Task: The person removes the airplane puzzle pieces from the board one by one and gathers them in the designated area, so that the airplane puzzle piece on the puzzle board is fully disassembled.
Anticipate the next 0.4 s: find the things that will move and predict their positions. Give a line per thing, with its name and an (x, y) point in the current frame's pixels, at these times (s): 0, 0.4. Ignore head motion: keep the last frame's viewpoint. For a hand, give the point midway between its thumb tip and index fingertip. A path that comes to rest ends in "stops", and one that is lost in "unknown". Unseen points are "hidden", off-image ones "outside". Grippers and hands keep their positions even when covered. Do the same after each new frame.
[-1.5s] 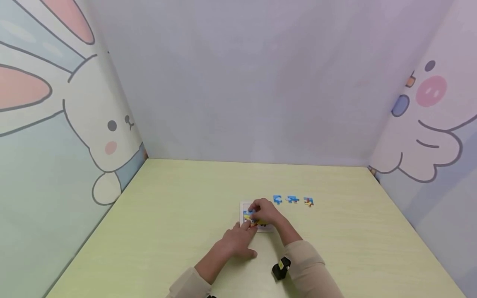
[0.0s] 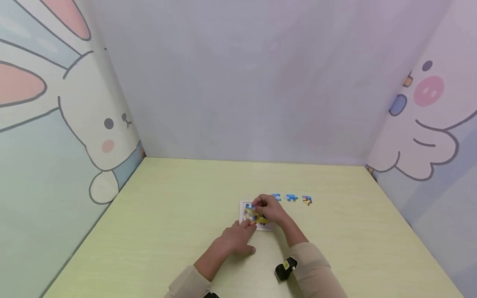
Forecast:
blue and yellow puzzle piece: (250, 209) (261, 208)
right hand: (254, 209) (265, 211)

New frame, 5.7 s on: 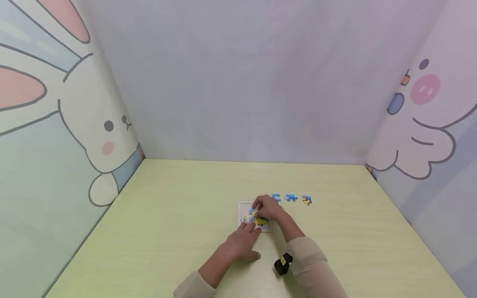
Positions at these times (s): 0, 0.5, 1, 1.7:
right hand: (255, 215) (255, 214) (254, 212) (257, 205)

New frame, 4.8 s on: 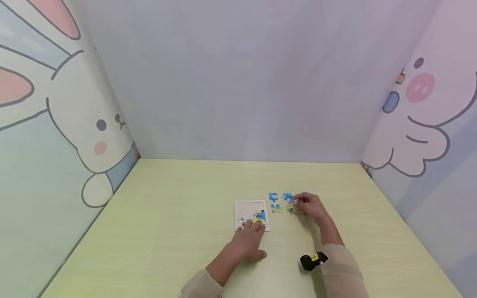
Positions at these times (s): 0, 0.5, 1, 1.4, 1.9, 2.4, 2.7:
right hand: (296, 202) (293, 205) (293, 203) (295, 202) (284, 205) (272, 212) (264, 216)

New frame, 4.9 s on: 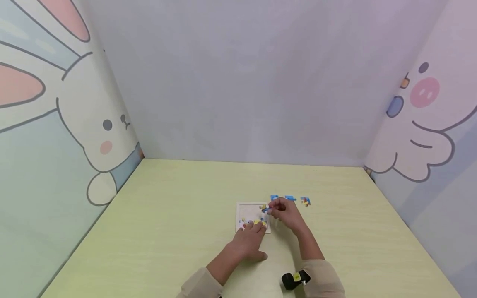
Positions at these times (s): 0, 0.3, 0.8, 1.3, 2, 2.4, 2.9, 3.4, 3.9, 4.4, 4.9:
blue, yellow and red puzzle piece: (265, 209) (267, 210) (282, 209) (299, 206) (307, 210) (307, 212) stops
right hand: (270, 210) (272, 210) (286, 211) (304, 206) (313, 210) (314, 213) (315, 213) (315, 214) (299, 210) (282, 206) (259, 208)

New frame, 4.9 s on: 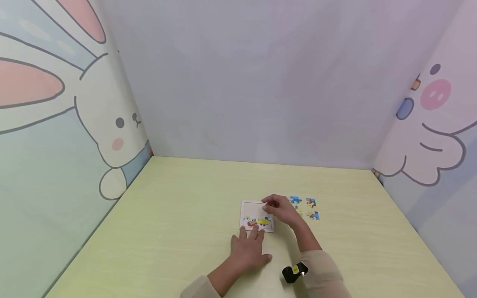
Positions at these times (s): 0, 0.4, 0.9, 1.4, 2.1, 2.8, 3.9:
white and red puzzle piece: (248, 222) (248, 222) (248, 222) (248, 220) (247, 220) (249, 216) (273, 216)
right hand: (264, 207) (252, 212) (249, 218) (247, 220) (248, 220) (249, 213) (275, 212)

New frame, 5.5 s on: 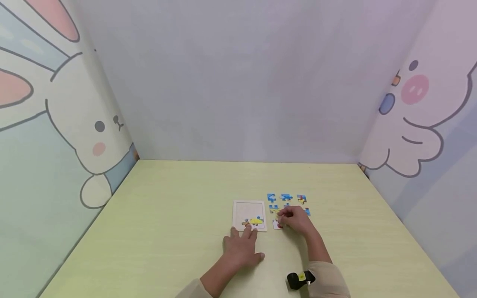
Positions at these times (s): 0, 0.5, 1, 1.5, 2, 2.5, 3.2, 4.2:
left hand: (260, 246) (259, 247) (265, 246) (272, 245) stops
right hand: (280, 222) (279, 216) (272, 212) (263, 211) (254, 213) (250, 217) (247, 224) (248, 223)

